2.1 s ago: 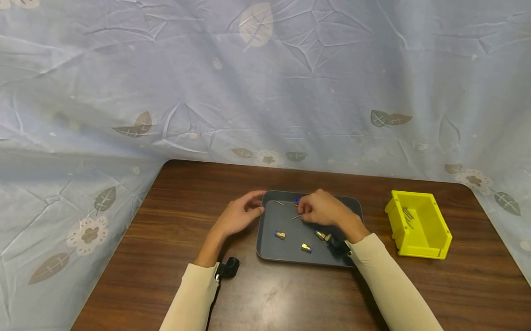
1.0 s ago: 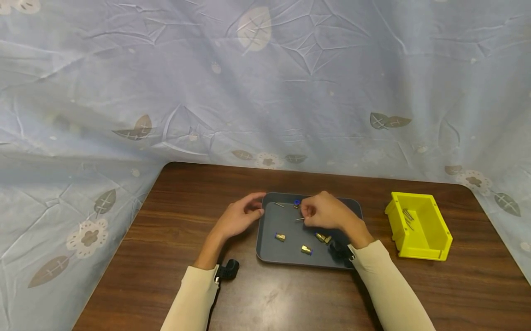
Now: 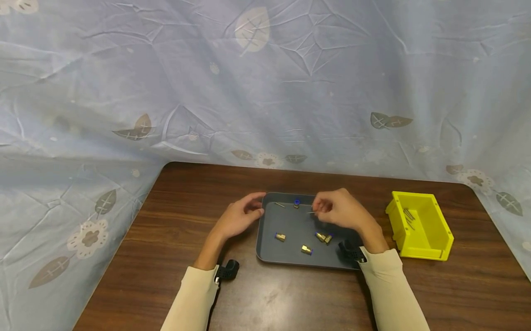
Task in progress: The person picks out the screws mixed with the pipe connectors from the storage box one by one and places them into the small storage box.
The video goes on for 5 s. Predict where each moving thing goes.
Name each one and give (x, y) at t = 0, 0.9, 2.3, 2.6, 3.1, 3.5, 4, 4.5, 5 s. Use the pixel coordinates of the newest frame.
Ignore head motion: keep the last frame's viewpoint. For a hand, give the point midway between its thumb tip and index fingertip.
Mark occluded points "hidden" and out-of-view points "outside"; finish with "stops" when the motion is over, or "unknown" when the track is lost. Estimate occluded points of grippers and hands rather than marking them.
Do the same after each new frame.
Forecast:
thin silver screw: (312, 212) (324, 208) (349, 202) (357, 200) (374, 198) (385, 197) (399, 199) (410, 200) hidden
right hand: (306, 211) (317, 209) (340, 202) (348, 200) (363, 197) (375, 197) (390, 197) (402, 198) (405, 198)

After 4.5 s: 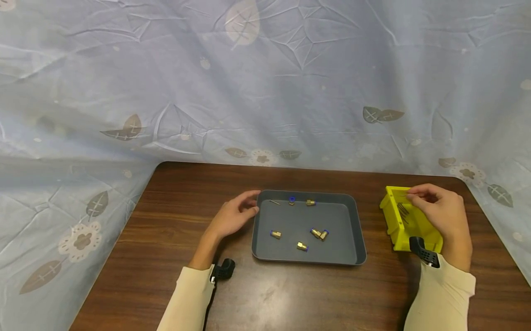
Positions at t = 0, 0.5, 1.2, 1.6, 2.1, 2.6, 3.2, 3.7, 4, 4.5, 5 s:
right hand: (396, 193) (399, 193) (398, 191) (386, 189) (371, 189) (359, 189) (345, 192) (332, 196) (326, 198) (317, 201) (308, 202)

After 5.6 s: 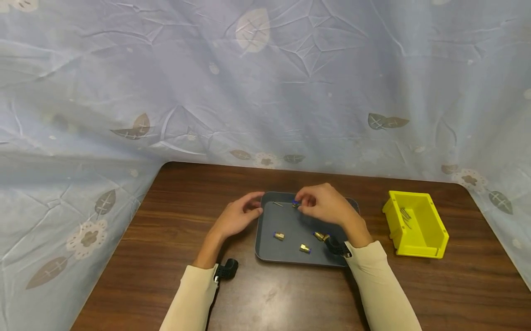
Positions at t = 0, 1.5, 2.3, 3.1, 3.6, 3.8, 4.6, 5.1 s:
thin silver screw: (279, 204) (277, 208) (283, 210) (301, 210) (308, 209) (312, 209) (318, 208) (324, 206)
right hand: (289, 203) (272, 208) (278, 212) (297, 211) (303, 210) (306, 210) (312, 209) (319, 207)

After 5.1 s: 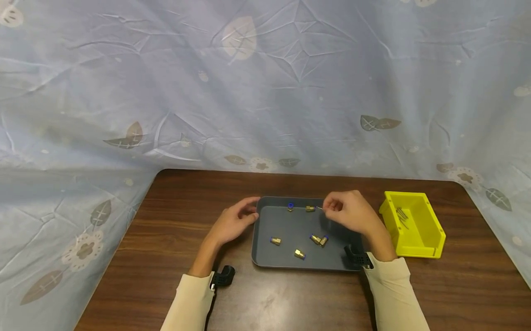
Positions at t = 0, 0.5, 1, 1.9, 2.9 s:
thin silver screw: (320, 209) (332, 205) (352, 200) (390, 201) (404, 206)
right hand: (315, 209) (326, 205) (344, 201) (380, 202) (394, 203)

